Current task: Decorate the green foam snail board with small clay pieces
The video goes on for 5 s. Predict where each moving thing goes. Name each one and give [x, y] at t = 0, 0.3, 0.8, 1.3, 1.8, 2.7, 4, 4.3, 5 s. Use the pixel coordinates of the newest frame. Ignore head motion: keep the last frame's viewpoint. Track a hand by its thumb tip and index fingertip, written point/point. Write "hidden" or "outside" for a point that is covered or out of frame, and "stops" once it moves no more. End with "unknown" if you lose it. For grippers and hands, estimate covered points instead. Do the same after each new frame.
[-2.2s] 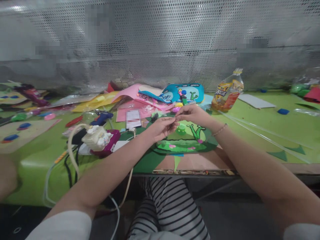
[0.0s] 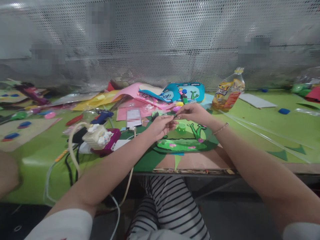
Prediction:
thin dark green clay strip: [174, 117] [174, 117] [175, 118] [177, 118] [172, 139] [182, 137] [192, 142] [190, 138] [189, 134]
left hand: [174, 117]/[175, 119] [174, 116]/[175, 119] [173, 117]/[175, 119] [175, 117]/[177, 121] [172, 117]/[171, 123] [185, 154]/[177, 139] [182, 152]/[181, 149] [192, 155]/[186, 149] [188, 147]/[183, 149]
right hand: [176, 118]/[175, 117] [175, 119]/[174, 117] [176, 118]/[175, 116] [178, 116]/[177, 116] [178, 139]/[176, 140] [185, 134]/[182, 134] [193, 138]/[191, 138] [193, 134]/[191, 132] [193, 130]/[191, 129]

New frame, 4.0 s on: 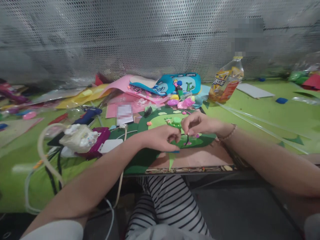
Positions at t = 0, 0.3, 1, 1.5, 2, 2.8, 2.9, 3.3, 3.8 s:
thin dark green clay strip: [187, 139] [186, 134] [185, 130] [178, 135] [166, 139] [166, 143] [166, 143] [166, 144] [169, 146]
left hand: [177, 150]/[176, 147] [187, 152]/[181, 146] [183, 144]/[178, 146] [174, 132]/[171, 134] [161, 147]/[157, 146] [166, 151]/[158, 147] [166, 151]/[158, 147] [167, 152]/[157, 145] [169, 152]/[157, 146]
right hand: [188, 135]/[186, 135] [189, 130]/[186, 128] [188, 126]/[186, 124] [180, 134]/[179, 134] [169, 145]/[168, 145] [170, 146]/[168, 148] [170, 146]/[168, 147] [171, 147]/[169, 149] [174, 148]/[171, 151]

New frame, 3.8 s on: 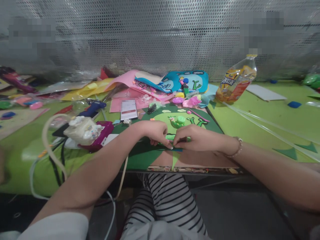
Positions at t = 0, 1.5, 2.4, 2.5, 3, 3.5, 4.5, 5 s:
thin dark green clay strip: [173, 144] [177, 145] [176, 147] [176, 147] [178, 147] [178, 147] [179, 148] [181, 149]
left hand: [172, 150]/[160, 143] [174, 151]/[159, 145] [173, 149]/[160, 144] [174, 150]/[160, 144] [177, 152]/[159, 146] [179, 152]/[159, 146] stops
right hand: [177, 146]/[174, 150] [184, 146]/[181, 151] [183, 147]/[179, 154] [183, 147]/[179, 154] [183, 147]/[181, 151] [183, 147]/[181, 152] [187, 147]/[182, 151] [187, 149]/[183, 153]

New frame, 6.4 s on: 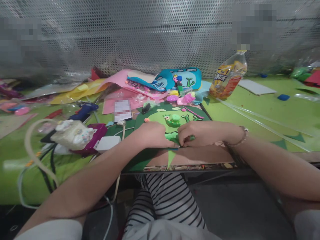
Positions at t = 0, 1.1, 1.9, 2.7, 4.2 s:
left hand: [179, 147]/[158, 144] [179, 144]/[158, 143] [183, 147]/[167, 142] stops
right hand: [187, 143]/[184, 149] [192, 140]/[184, 146] [196, 143]/[192, 148] [195, 142]/[191, 146] [196, 144]/[190, 149]

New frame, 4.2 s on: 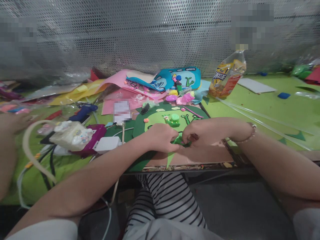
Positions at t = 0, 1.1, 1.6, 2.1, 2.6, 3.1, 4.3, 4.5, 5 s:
thin dark green clay strip: [184, 145] [185, 144] [185, 133] [183, 132] stops
left hand: [181, 147]/[168, 144] [179, 146]/[173, 143] [182, 149]/[187, 146] [182, 150]/[185, 145] [185, 152]/[185, 148] [185, 153]/[188, 146] [177, 144]/[184, 146] [177, 145]/[183, 147] [171, 141]/[181, 141]
right hand: [196, 143]/[189, 148] [198, 144]/[192, 148] [191, 132]/[192, 137] [189, 133]/[190, 137] [187, 132]/[189, 136] [181, 128]/[187, 132] stops

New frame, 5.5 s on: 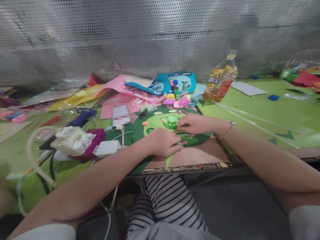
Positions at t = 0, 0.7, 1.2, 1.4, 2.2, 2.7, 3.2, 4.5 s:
left hand: [182, 148]/[173, 145] [181, 143]/[173, 142] [179, 146]/[176, 146] [179, 147]/[177, 147] [184, 141]/[176, 135] [185, 143]/[177, 133] [172, 121]/[168, 120] [155, 116]/[156, 108]
right hand: [179, 130]/[184, 134] [180, 130]/[184, 134] [180, 130]/[183, 135] [179, 130]/[183, 135] [180, 129]/[187, 132] [180, 129]/[187, 131] [182, 123]/[184, 127] [188, 106]/[185, 103]

